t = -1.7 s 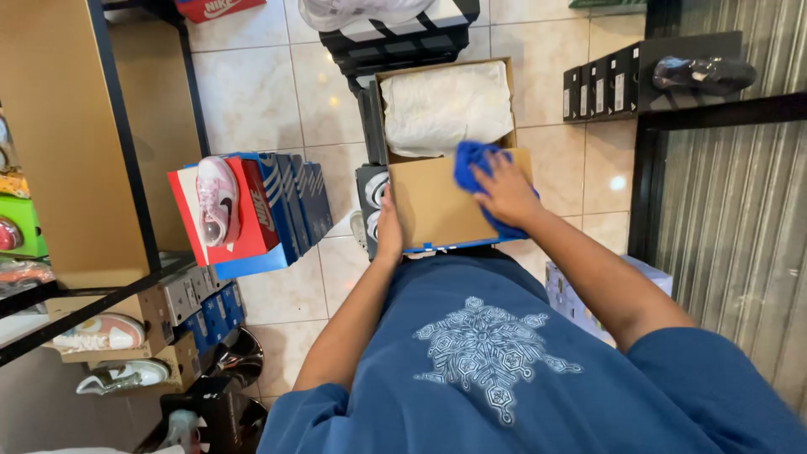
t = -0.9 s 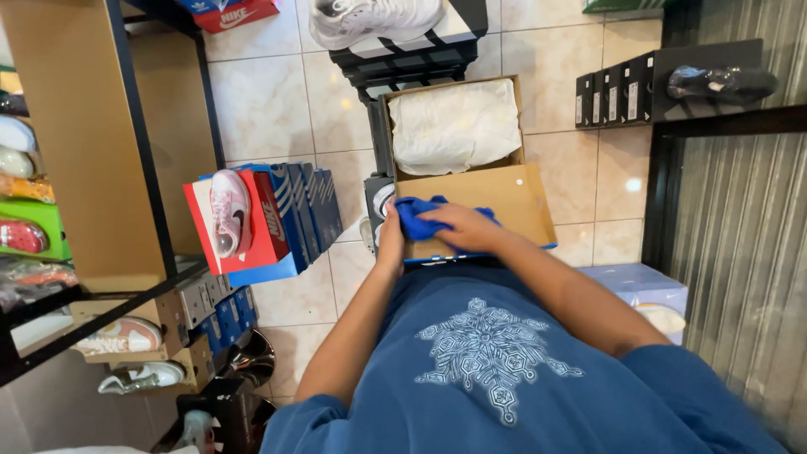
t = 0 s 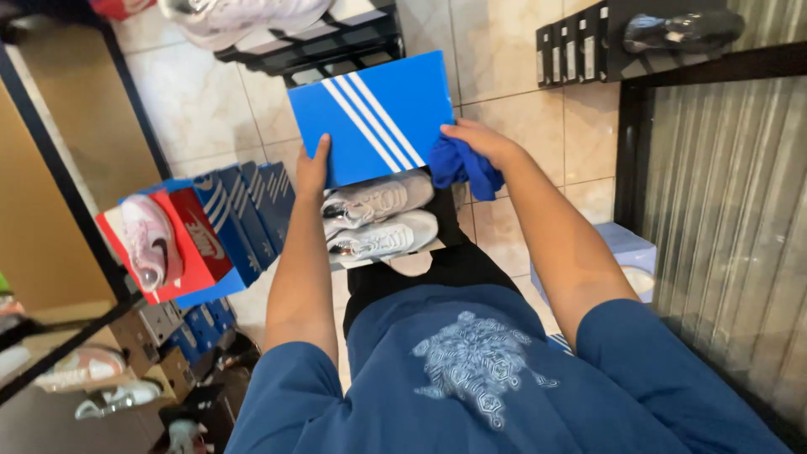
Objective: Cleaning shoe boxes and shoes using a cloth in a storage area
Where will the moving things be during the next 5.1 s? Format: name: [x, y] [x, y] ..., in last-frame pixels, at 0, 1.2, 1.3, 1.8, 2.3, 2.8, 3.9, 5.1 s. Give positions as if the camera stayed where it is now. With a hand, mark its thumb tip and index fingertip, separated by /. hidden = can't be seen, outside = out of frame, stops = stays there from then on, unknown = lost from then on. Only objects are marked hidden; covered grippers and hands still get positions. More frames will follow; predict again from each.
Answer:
blue cloth: [464, 166] outside outside outside outside [607, 449] outside outside
blue Adidas shoe box: [375, 120] [531, 446] outside outside outside [652, 449] stops
left hand: [332, 136]/[316, 139] outside/[577, 420] outside outside [654, 453]/[646, 425] outside/[659, 428] [632, 401]/[640, 408] outside
right hand: [435, 128]/[437, 124] outside outside outside outside outside/[606, 445] outside outside

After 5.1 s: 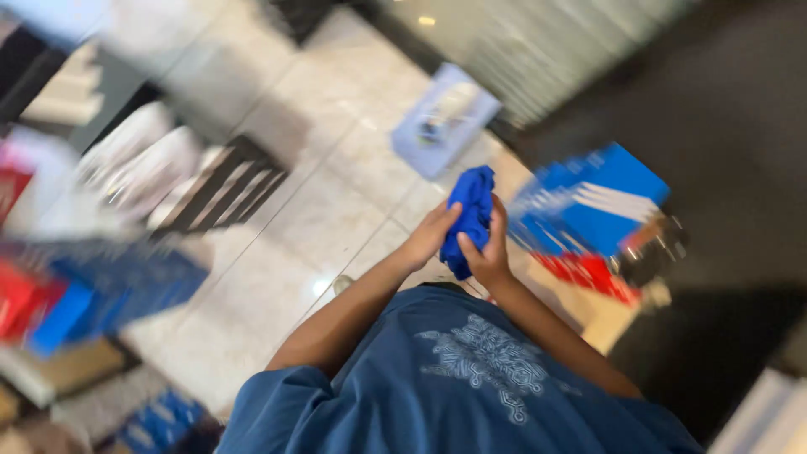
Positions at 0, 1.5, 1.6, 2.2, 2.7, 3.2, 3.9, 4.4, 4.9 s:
blue cloth: [469, 217] [15, 203] [16, 213] outside outside outside outside outside outside
left hand: [467, 203]/[471, 193] outside outside outside outside outside outside outside outside
right hand: [455, 236]/[490, 196] outside outside outside outside outside outside outside outside

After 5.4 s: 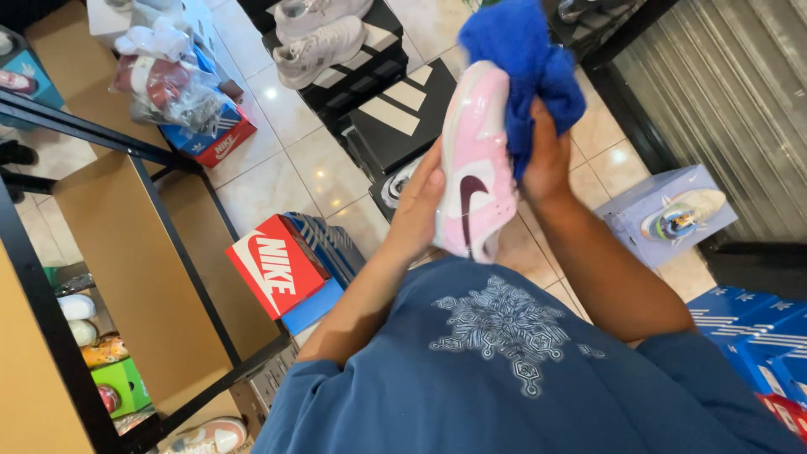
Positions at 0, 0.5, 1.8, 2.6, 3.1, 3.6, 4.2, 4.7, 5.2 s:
blue cloth: [527, 69] [461, 142] [505, 79] [537, 119] [445, 158] [422, 237] [502, 175] [489, 161] [374, 231]
pink and white Nike sneaker with dark swoosh: [477, 161] [458, 71] [460, 167] [469, 128] [421, 126] [427, 138] [455, 146] [428, 179] [324, 211]
left hand: [445, 174]/[450, 138] [438, 154]/[431, 106] [446, 167]/[447, 126] [422, 158]/[438, 128] [429, 168]/[446, 155] [424, 174]/[453, 176] [455, 165]/[432, 140] [430, 203]/[406, 174] [330, 251]/[299, 222]
right hand: [537, 110]/[539, 91] [440, 205]/[445, 166] [466, 136]/[524, 70] [500, 132]/[546, 104] [440, 219]/[446, 178] [449, 278]/[418, 260] [501, 170]/[494, 161] [455, 178]/[469, 154] [359, 238]/[366, 226]

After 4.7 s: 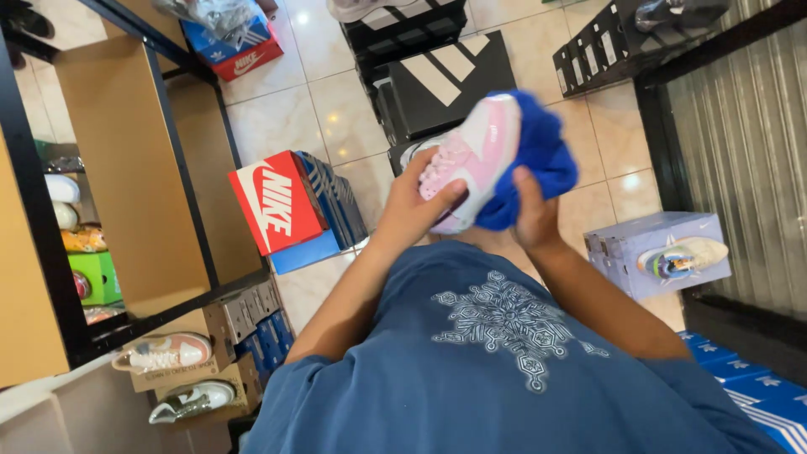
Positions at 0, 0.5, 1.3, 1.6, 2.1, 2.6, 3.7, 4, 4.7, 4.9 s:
blue cloth: [536, 158] [393, 197] [324, 233] [351, 264] [340, 363] outside outside outside outside outside
pink and white Nike sneaker with dark swoosh: [470, 160] [358, 163] [258, 194] [266, 201] stops
left hand: [469, 186]/[449, 149] [344, 205]/[319, 166] [272, 210]/[251, 211] [332, 313]/[326, 304] outside outside outside outside outside outside
right hand: [496, 166]/[516, 145] [376, 200]/[385, 189] [311, 244]/[314, 219] [342, 260]/[340, 242] [333, 366]/[323, 347] outside outside outside outside outside

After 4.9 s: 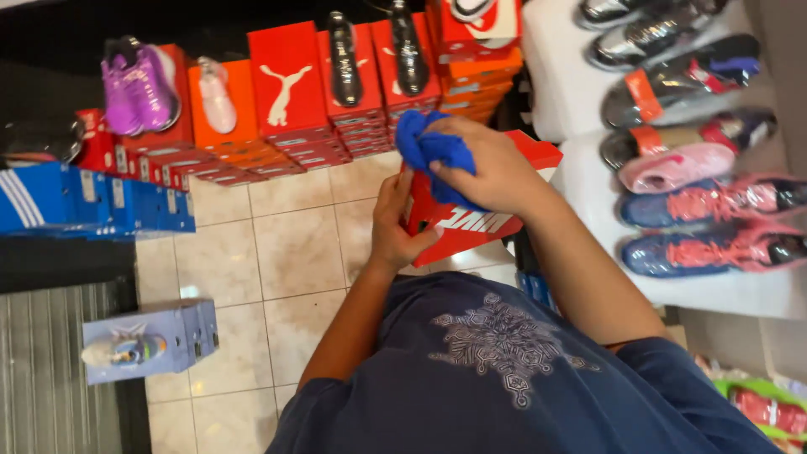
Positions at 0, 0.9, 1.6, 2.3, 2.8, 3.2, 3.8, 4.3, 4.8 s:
blue cloth: [431, 151] [77, 220] [102, 97] outside [92, 136] [50, 144] [53, 186] outside outside
red Nike shoe box: [479, 202] [119, 182] [83, 175] outside [27, 223] outside outside outside outside
left hand: [437, 230]/[416, 168] [106, 248]/[60, 250] [95, 242]/[109, 232] outside/[31, 258] outside outside outside outside outside
right hand: [440, 172]/[430, 146] [132, 279]/[82, 244] [80, 87]/[92, 104] [23, 198]/outside [38, 101]/[68, 129] outside/[39, 147] [8, 178]/[53, 178] outside outside

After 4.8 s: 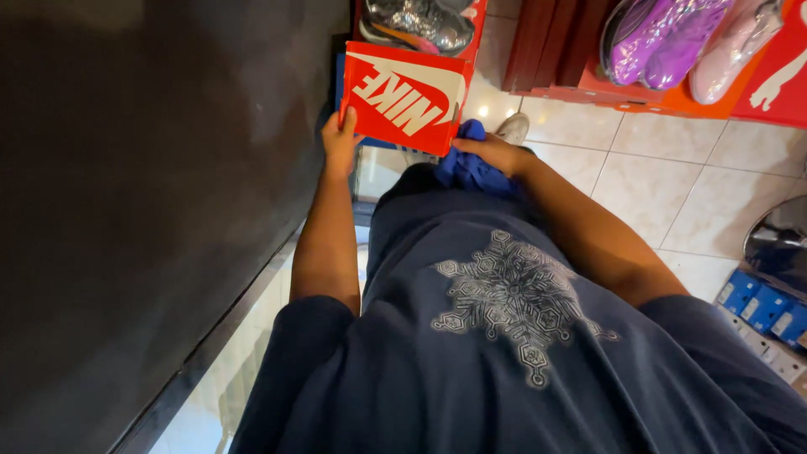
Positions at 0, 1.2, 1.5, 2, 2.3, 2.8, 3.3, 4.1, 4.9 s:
blue cloth: [472, 164] [463, 173] [535, 172] outside outside outside outside outside outside
left hand: [355, 105]/[356, 112] [355, 121]/[334, 118] [381, 131]/[370, 120] outside outside outside outside outside outside
right hand: [446, 141]/[453, 141] [452, 145]/[456, 149] [555, 144]/[542, 139] outside outside outside outside outside outside

